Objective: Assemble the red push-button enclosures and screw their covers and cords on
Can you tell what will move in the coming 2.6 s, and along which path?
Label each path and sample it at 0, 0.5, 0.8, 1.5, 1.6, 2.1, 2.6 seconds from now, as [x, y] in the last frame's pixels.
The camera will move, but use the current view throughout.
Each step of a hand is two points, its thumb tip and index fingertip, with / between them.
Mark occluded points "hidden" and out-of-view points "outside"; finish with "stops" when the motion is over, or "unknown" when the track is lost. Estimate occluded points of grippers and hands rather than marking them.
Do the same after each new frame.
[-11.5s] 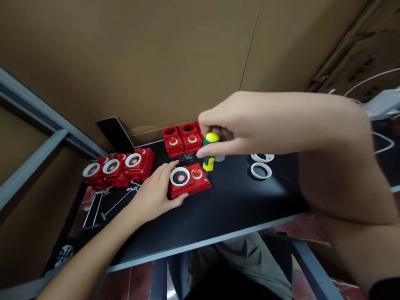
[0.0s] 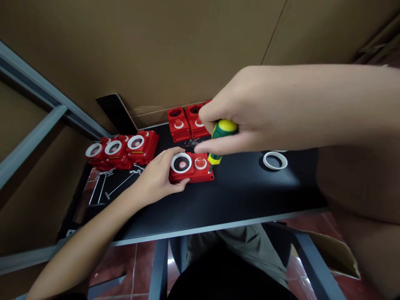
green and yellow screwdriver: [219, 146] [205, 134] [212, 126] [214, 134] [213, 138] [212, 144] [214, 144]
right hand: [197, 153]/[233, 134] [194, 158]/[201, 150] [201, 149]/[203, 145] [201, 165]/[208, 156] [203, 166]/[208, 159] [202, 170]/[204, 162] [229, 136]/[206, 140]

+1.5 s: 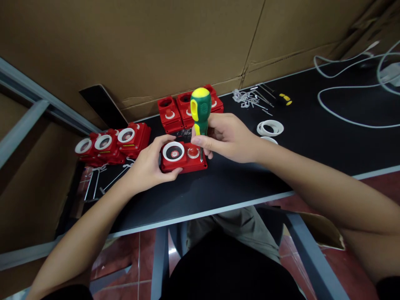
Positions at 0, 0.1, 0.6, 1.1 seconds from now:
green and yellow screwdriver: [201, 119] [200, 123] [200, 130] [199, 128]
right hand: [189, 151]/[197, 142] [191, 152]/[197, 146] [190, 156]/[194, 149] [213, 118]/[191, 124]

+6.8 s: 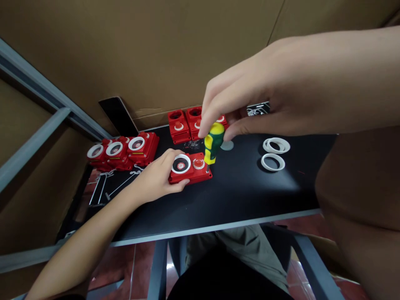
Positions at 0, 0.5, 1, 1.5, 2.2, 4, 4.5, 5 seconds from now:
green and yellow screwdriver: hidden hidden hidden [215, 147] [215, 148] [271, 108] [263, 112] [264, 111]
small silver screw: hidden hidden hidden [208, 172] [209, 175] [215, 181] stops

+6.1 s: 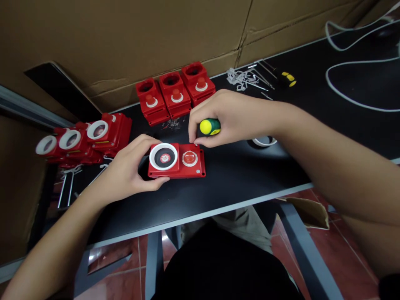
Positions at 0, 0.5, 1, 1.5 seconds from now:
green and yellow screwdriver: [211, 127] [208, 132] [252, 82] [235, 97]

